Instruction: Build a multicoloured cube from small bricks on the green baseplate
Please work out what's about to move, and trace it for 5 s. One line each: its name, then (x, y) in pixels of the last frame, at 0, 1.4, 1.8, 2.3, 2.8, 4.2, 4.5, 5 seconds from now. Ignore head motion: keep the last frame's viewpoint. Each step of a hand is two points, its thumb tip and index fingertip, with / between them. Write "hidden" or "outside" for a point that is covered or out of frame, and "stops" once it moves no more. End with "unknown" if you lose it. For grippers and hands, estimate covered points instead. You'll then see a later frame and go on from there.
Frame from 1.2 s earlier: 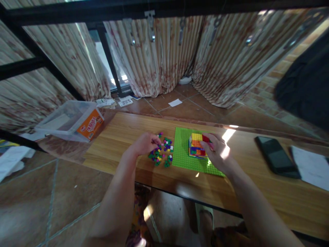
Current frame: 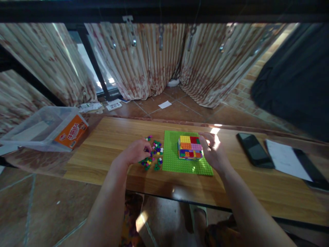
small pink brick: hidden hidden (153, 146) (153, 146) (174, 147) (181, 146) hidden hidden
left hand: (149, 154)/(152, 155) (161, 150)/(162, 148) (152, 149)/(154, 150) (154, 149)/(155, 149) (173, 149)/(174, 148) (181, 148)/(182, 142) (180, 149)/(182, 140) (148, 139)/(149, 136)
right hand: (201, 137)/(197, 135) (164, 148)/(163, 148) (161, 157)/(156, 156) (163, 156)/(158, 157) (195, 137)/(192, 136) (183, 143)/(196, 132) (182, 144)/(196, 133) (204, 135)/(205, 131)

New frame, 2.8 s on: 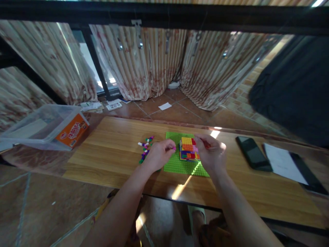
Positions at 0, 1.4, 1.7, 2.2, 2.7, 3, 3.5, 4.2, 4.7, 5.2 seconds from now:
pile of small multicoloured bricks: (147, 150) (147, 150) (147, 150) (147, 150) (147, 150) (148, 156) (150, 158) (154, 158) (154, 159) (150, 158)
small pink brick: (176, 148) (183, 148) hidden hidden hidden hidden hidden hidden hidden hidden
left hand: (175, 151)/(176, 150) (182, 150)/(184, 143) (182, 150)/(183, 142) (150, 139)/(151, 136) (139, 141)/(142, 138) (152, 137)/(156, 134) (157, 145)/(164, 146) (159, 140)/(163, 135) (157, 143)/(162, 139) (154, 140)/(159, 136)
right hand: (198, 138)/(194, 138) (184, 145)/(197, 134) (184, 145)/(197, 135) (205, 138)/(206, 134) (159, 175)/(157, 171) (158, 166)/(155, 166) (167, 158)/(161, 146) (167, 158)/(160, 143) (167, 158)/(160, 146) (166, 160)/(162, 159)

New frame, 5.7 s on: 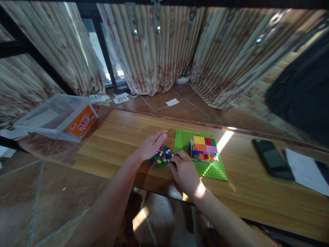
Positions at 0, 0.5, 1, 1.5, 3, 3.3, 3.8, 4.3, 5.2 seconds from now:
small purple brick: (170, 161) (199, 150) (199, 151) (194, 148) hidden hidden hidden hidden hidden
small purple brick: hidden hidden hidden hidden hidden hidden hidden (168, 158) (205, 149)
left hand: (166, 135)/(169, 132) (182, 143)/(184, 139) (191, 148)/(194, 147) (192, 149)/(195, 149) (169, 132)/(170, 133) (160, 129)/(162, 129) (159, 131)/(162, 131) (159, 131)/(162, 131) (180, 141)/(182, 142)
right hand: (170, 163)/(169, 165) (203, 150)/(199, 150) (204, 151)/(201, 151) (199, 148)/(199, 148) (200, 149)/(197, 147) (174, 159)/(168, 157) (171, 160)/(169, 158) (170, 159)/(169, 159) (209, 149)/(207, 149)

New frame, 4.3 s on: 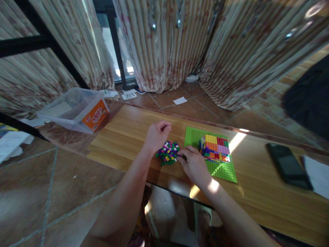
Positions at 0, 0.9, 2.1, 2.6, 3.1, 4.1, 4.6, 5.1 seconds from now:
small purple brick: (176, 155) (216, 149) (209, 147) hidden hidden hidden hidden hidden
small purple brick: hidden hidden hidden hidden hidden hidden (171, 154) (204, 144)
left hand: (170, 128)/(172, 128) (190, 139)/(191, 141) (208, 146)/(206, 144) (199, 136)/(199, 137) (172, 120)/(173, 122) (171, 124)/(172, 124) (173, 124)/(173, 124) (180, 129)/(180, 129)
right hand: (178, 157)/(177, 157) (221, 149)/(218, 150) (214, 148)/(211, 150) (226, 145)/(223, 143) (183, 157)/(177, 154) (174, 157)/(171, 156) (172, 156)/(173, 156) (207, 148)/(203, 141)

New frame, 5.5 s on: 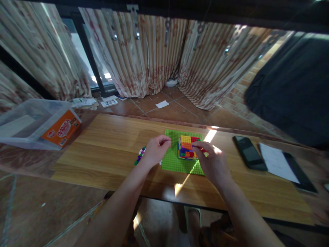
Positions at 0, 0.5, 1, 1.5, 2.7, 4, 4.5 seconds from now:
small purple brick: (192, 147) (185, 150) (185, 150) (185, 150) hidden hidden hidden
small purple brick: hidden hidden hidden hidden (153, 157) (187, 149) hidden
left hand: (170, 143)/(172, 143) (181, 147)/(183, 146) (183, 147)/(183, 146) (183, 147)/(182, 147) (144, 129)/(145, 129) (176, 145)/(178, 144) (180, 145)/(180, 143)
right hand: (195, 147)/(192, 146) (192, 149)/(188, 151) (190, 148)/(189, 150) (191, 149)/(189, 151) (155, 159)/(154, 158) (192, 148)/(190, 149) unknown

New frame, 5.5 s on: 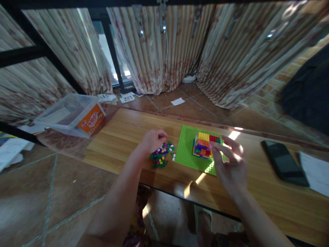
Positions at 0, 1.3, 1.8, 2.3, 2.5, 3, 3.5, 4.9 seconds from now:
small purple brick: hidden (190, 143) (205, 149) (207, 148) (207, 148) (204, 147) (198, 145) hidden
left hand: (165, 140)/(168, 140) (190, 142)/(189, 145) (207, 147)/(205, 154) (196, 142)/(196, 142) (197, 144)/(199, 143) (197, 146)/(198, 144) (197, 145)/(198, 145) (166, 138)/(169, 139)
right hand: (216, 150)/(211, 145) (216, 150)/(212, 144) (210, 152)/(206, 150) (212, 150)/(210, 147) (211, 149)/(210, 147) (207, 149)/(204, 150) (202, 148)/(198, 147) (206, 150)/(204, 146)

